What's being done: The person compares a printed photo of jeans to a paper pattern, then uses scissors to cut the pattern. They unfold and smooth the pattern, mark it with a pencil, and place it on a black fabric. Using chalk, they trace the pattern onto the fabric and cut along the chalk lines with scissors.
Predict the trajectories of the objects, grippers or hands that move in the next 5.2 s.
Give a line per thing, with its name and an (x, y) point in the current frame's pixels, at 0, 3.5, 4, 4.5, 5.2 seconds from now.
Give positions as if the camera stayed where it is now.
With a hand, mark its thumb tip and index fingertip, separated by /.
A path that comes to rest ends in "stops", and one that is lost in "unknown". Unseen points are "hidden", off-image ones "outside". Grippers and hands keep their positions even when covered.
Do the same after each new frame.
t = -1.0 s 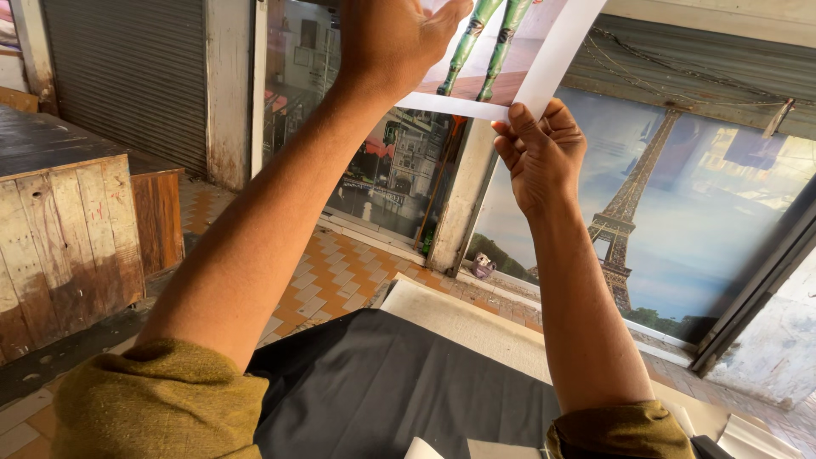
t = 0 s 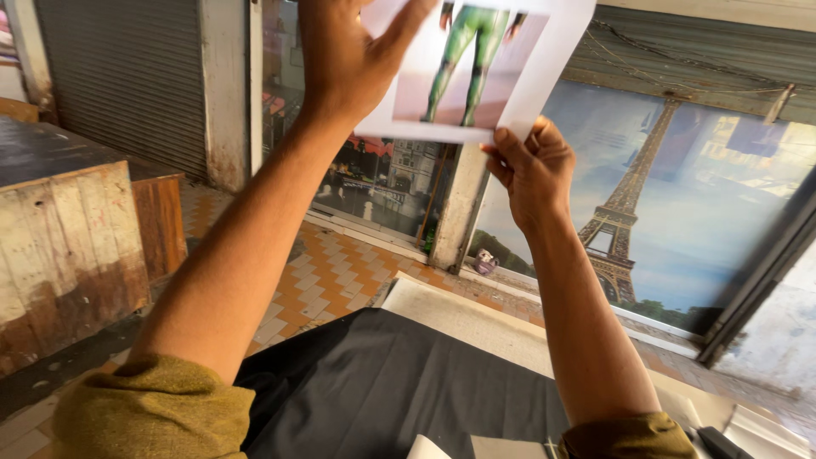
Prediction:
printed photo of green jeans: (469, 57) (427, 68) (427, 67) (426, 146) outside
right hand: (500, 132)/(506, 129) (453, 149)/(459, 152) (457, 148)/(462, 152) (463, 228)/(471, 232) outside

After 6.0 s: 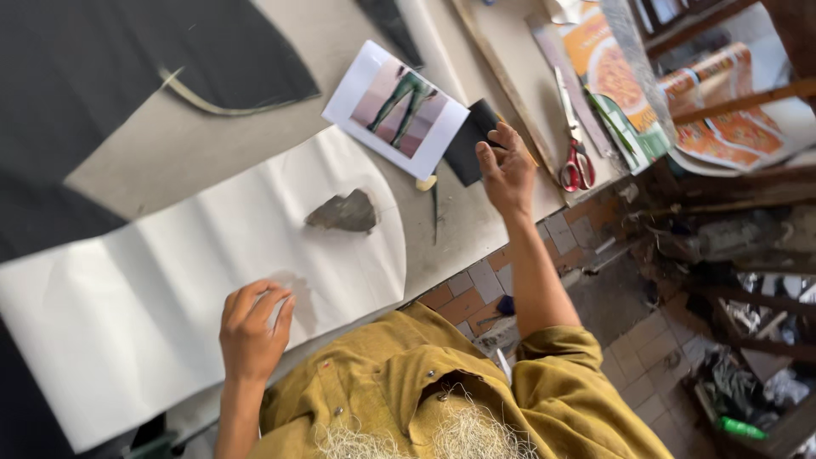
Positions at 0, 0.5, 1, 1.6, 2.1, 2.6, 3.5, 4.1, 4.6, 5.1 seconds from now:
flat gray stone: (344, 213) (344, 213) (344, 213) (344, 213) (344, 213) (344, 213) (344, 213) (355, 205) (417, 198) (410, 200)
red-handled scissors: (573, 140) (573, 140) (573, 140) (573, 140) (573, 140) (573, 140) (580, 143) (437, 336) (413, 321) (415, 368)
left hand: (288, 301)/(284, 292) (260, 285)/(256, 278) (263, 294)/(259, 287) (260, 290)/(253, 288) (261, 290)/(253, 287) (263, 281)/(256, 277) (270, 277)/(261, 267) (354, 227)/(359, 171) (409, 216)/(421, 173) (294, 264)/(294, 224)
right hand: (490, 147)/(497, 133) (577, 169)/(583, 156) (411, 165)/(419, 127) (410, 172)/(418, 136) (410, 175)/(418, 138) (409, 171)/(419, 134) (571, 175)/(582, 176) (424, 345)/(437, 353) (410, 353)/(437, 361) (435, 400)/(442, 401)

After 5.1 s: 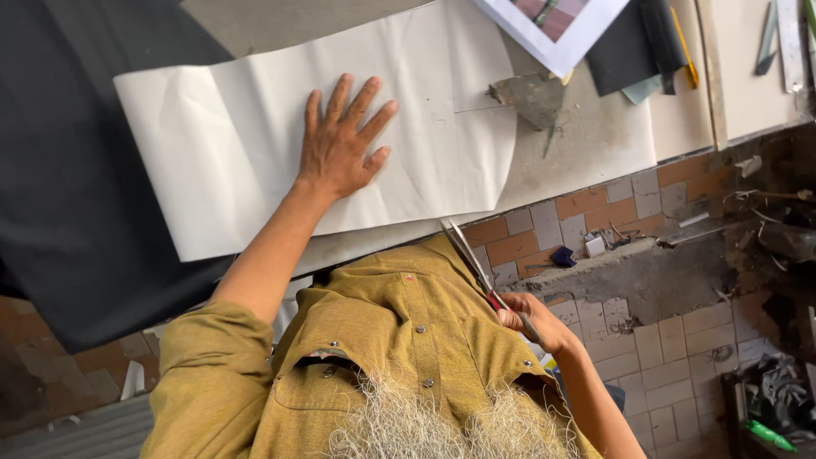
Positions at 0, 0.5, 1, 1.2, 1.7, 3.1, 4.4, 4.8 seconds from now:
red-handled scissors: (485, 283) (459, 256) (460, 255) (459, 254) (450, 244) (408, 221) (658, 87) (645, 96)
left hand: (383, 151)/(393, 105) (395, 151)/(399, 104) (398, 149)/(401, 102) (399, 148)/(402, 101) (395, 147)/(400, 103) (385, 150)/(387, 101) (424, 184)/(441, 173) (420, 169)/(427, 154)
right hand: (500, 318)/(500, 321) (468, 289)/(479, 294) (461, 287)/(482, 296) (460, 286)/(483, 296) (446, 271)/(471, 284) (395, 229)/(410, 260) (546, 136)/(572, 86) (499, 164)/(486, 143)

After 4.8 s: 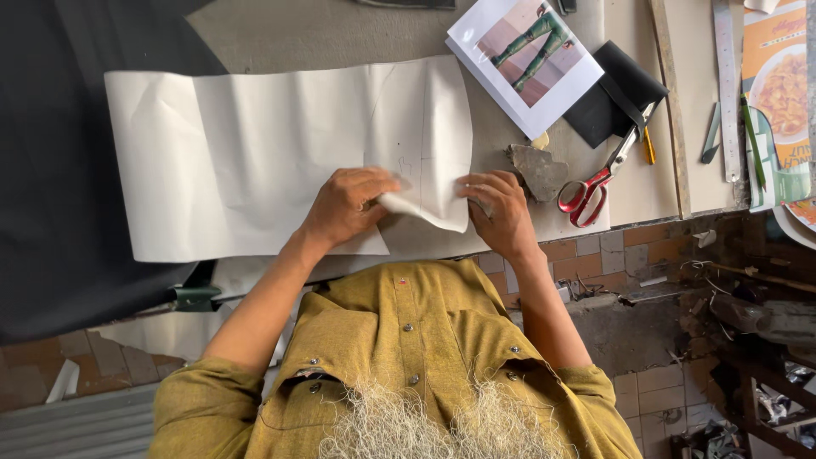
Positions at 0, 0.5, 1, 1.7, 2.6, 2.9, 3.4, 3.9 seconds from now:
left hand: (394, 205)/(403, 192) (389, 185)/(389, 179) (386, 150)/(378, 147) (389, 178)/(381, 147) (379, 157)/(390, 133) (377, 156)/(394, 143) (377, 158)/(392, 144) (372, 166)/(385, 144)
right hand: (470, 211)/(460, 190) (486, 192)/(483, 185) (460, 193)/(473, 162) (470, 177)/(473, 171) (467, 176)/(475, 158) (467, 178)/(473, 159) (463, 185)/(448, 162) (417, 219)/(424, 176)

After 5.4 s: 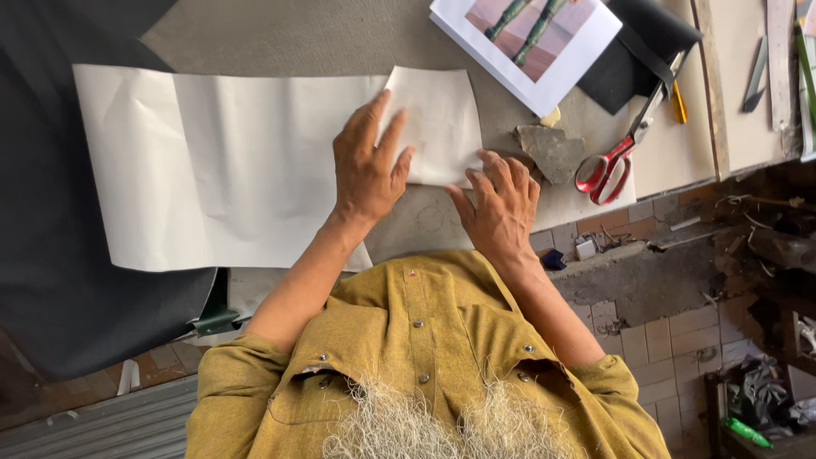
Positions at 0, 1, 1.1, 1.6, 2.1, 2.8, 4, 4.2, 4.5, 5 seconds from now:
red-handled scissors: (627, 143) (627, 143) (627, 143) (627, 143) (627, 143) (627, 143) (638, 114) (619, 135) (621, 135) (436, 336)
left hand: (419, 151)/(404, 107) (409, 150)/(403, 114) (410, 152)/(402, 114) (458, 218)/(460, 155) (461, 225)/(464, 160) (462, 228)/(456, 163) (377, 181)/(377, 167) (362, 142)/(366, 148) (373, 135)/(409, 129) (383, 151)/(399, 148)
right hand: (450, 192)/(472, 174) (458, 161)/(487, 120) (459, 151)/(485, 115) (463, 139)/(467, 119) (468, 141)/(472, 118) (455, 138)/(432, 119) (597, 120)/(596, 111) (607, 161)/(625, 158) (595, 163)/(607, 170) (432, 370)/(430, 375)

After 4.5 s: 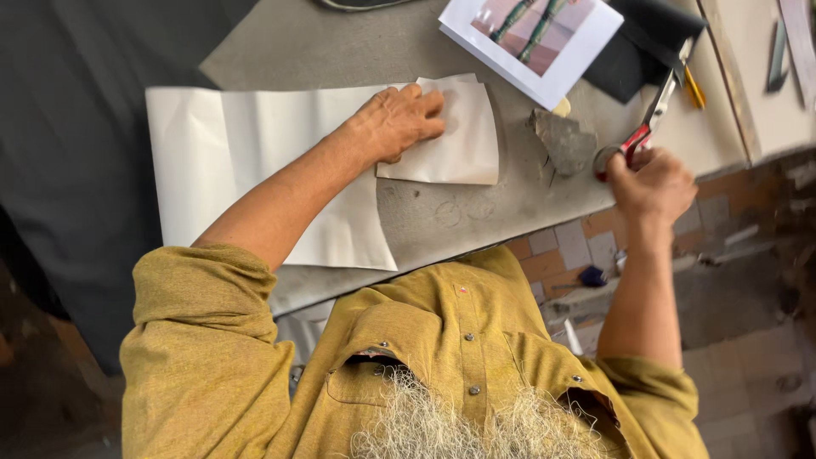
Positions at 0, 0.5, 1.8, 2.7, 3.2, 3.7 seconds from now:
white paper pattern: (312, 172) (309, 178) (302, 179) (332, 193) stops
red-handled scissors: (643, 130) (462, 342) (441, 356) (410, 267) (401, 252) (392, 256)
left hand: (396, 143)/(428, 136) (405, 156)/(418, 151) (344, 264)/(340, 267) (422, 136)/(485, 124) (419, 148)/(487, 120) (424, 154)/(483, 120)
right hand: (615, 157)/(630, 163) (458, 372)/(458, 380) (441, 393)/(441, 403) (382, 292)/(385, 315) (372, 278)/(373, 299) (361, 279)/(362, 305)

